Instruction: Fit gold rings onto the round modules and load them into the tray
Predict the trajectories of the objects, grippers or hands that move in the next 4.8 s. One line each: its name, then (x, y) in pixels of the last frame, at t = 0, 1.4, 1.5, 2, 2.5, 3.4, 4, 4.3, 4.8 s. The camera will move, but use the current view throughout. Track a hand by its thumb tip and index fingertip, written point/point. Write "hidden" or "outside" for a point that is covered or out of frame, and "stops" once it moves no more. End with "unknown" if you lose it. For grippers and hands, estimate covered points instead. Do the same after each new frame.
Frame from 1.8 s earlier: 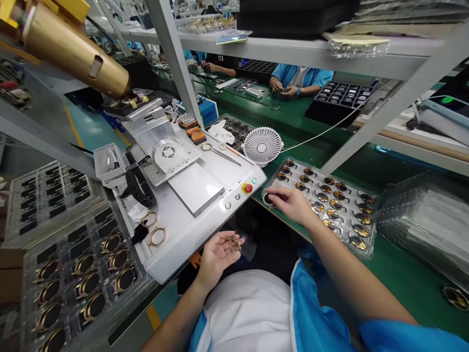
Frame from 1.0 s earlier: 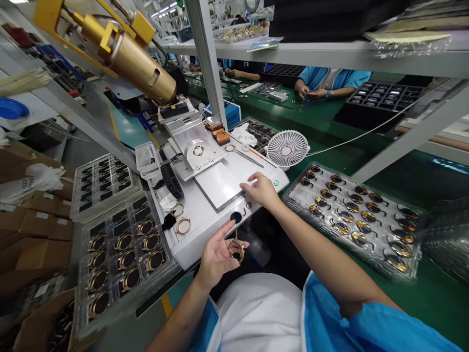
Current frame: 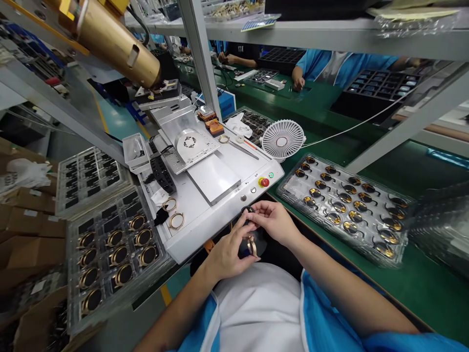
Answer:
gold watch ring: (252, 246) (239, 237) (239, 237) (240, 234) (226, 226) (228, 221) (251, 226) hidden hidden
round black module: (248, 210) (240, 236) (240, 236) (241, 233) (226, 225) (228, 221) (251, 225) hidden hidden
left hand: (256, 260)/(256, 227) (245, 252)/(233, 225) (245, 251)/(233, 225) (245, 248)/(234, 225) (231, 236)/(221, 213) (235, 230)/(218, 206) (249, 240)/(234, 211) (247, 235)/(247, 224) (119, 232)/(108, 225)
right hand: (245, 215)/(248, 215) (241, 239)/(248, 226) (240, 239)/(247, 226) (236, 235)/(248, 236) (238, 177)/(244, 179) (225, 223)/(236, 224) (254, 223)/(264, 224) unknown

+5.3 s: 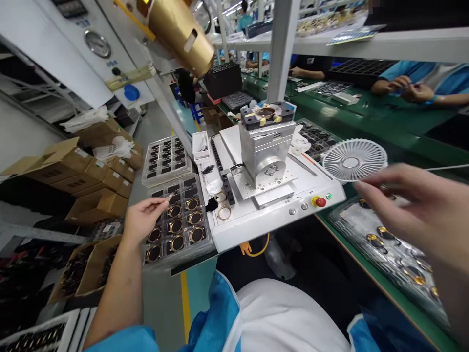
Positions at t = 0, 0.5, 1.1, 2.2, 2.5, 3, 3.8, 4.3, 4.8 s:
gold watch ring: (268, 111) (265, 107) (354, 129) (330, 221) (307, 247) (302, 245) (303, 258) (293, 252) (283, 254)
round black module: (366, 201) (366, 201) (366, 201) (366, 201) (366, 201) (366, 201) (336, 226) (302, 232) (278, 221)
gold watch ring: (169, 198) (209, 161) (263, 99) (312, 89) (312, 89) (312, 89) hidden hidden hidden
left hand: (168, 202)/(165, 203) (207, 166)/(201, 176) (256, 112)/(252, 121) (281, 238)/(283, 220) (301, 252)/(298, 234) (300, 254)/(293, 236) (301, 269)/(299, 241) (291, 261)/(294, 233) (283, 270)/(276, 225)
right hand: (354, 186)/(357, 186) (264, 123)/(254, 116) (338, 147)/(345, 130) (313, 225)/(314, 202) (302, 265)/(303, 226) (312, 239)/(311, 219) (341, 221)/(331, 216) (307, 222)/(312, 227) (292, 193)/(302, 196)

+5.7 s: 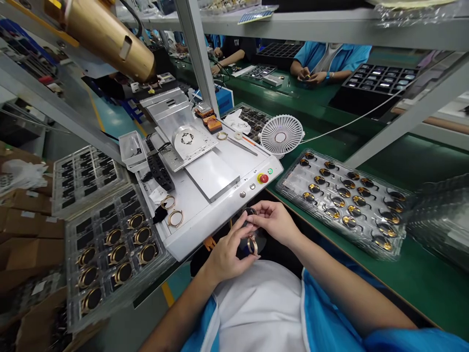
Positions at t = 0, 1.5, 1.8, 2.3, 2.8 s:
gold watch ring: (252, 245) (239, 234) (236, 234) (247, 238) (223, 226)
round black module: (249, 211) (244, 231) (242, 231) (249, 238) (222, 227)
left hand: (255, 257)/(254, 225) (243, 248)/(231, 223) (240, 246)/(228, 223) (250, 249)/(244, 228) (225, 234)/(220, 216)
right hand: (244, 219)/(248, 215) (240, 237)/(248, 224) (234, 235)/(245, 223) (242, 239)/(253, 237) (236, 174)/(245, 178)

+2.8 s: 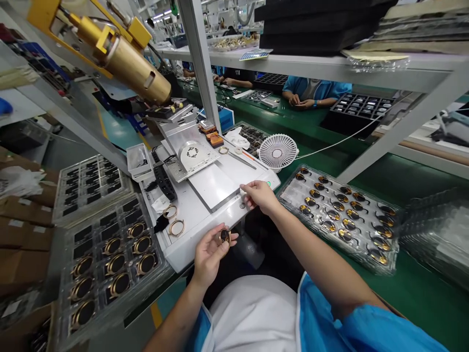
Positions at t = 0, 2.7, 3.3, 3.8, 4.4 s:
gold watch ring: hidden (186, 122) (186, 122) (179, 99) (279, 197)
gold watch ring: (111, 246) hidden (136, 232) (154, 138) (187, 120)
left hand: (226, 243)/(222, 225) (120, 248)/(118, 242) (131, 244)/(130, 242) (146, 148)/(150, 151) (204, 142)/(192, 126)
right hand: (237, 186)/(245, 189) (301, 238)/(301, 236) (227, 142)/(229, 143) (182, 111)/(177, 99) (274, 202)/(272, 187)

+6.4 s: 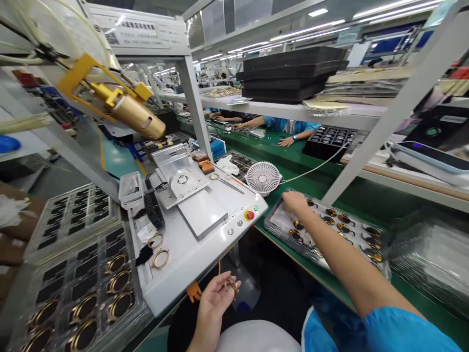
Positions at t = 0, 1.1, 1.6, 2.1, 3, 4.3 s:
gold watch ring: (231, 286) (248, 299) (226, 286) (218, 293) (244, 299) (230, 282)
round black module: hidden (251, 267) (232, 257) (218, 257) (242, 256) (230, 282)
left hand: (232, 288)/(230, 275) (247, 315)/(248, 273) (222, 295)/(229, 263) (221, 308)/(215, 263) (247, 315)/(243, 271) (234, 300)/(223, 270)
right hand: (274, 199)/(275, 196) (255, 265)/(245, 255) (237, 255)/(240, 259) (227, 218)/(236, 217) (236, 260)/(241, 259) (230, 286)/(241, 275)

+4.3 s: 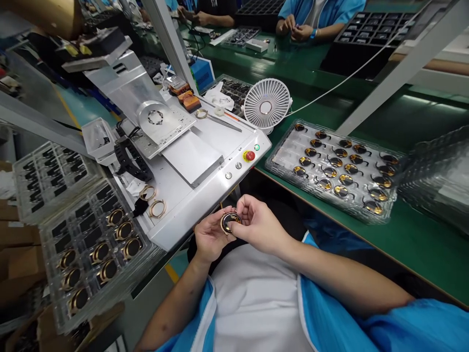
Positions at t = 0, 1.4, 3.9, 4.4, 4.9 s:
gold watch ring: (229, 223) (208, 218) hidden hidden hidden
round black module: (229, 222) (208, 217) hidden hidden hidden
gold watch ring: hidden hidden (107, 59) (107, 59) (81, 25)
gold watch ring: (115, 217) hidden (116, 225) (105, 214) (21, 68)
left hand: (235, 236)/(221, 213) (213, 223)/(207, 209) (123, 225)/(122, 217) (103, 229)/(106, 226) (16, 98)/(43, 106)
right hand: (229, 227)/(240, 216) (214, 155)/(224, 161) unknown

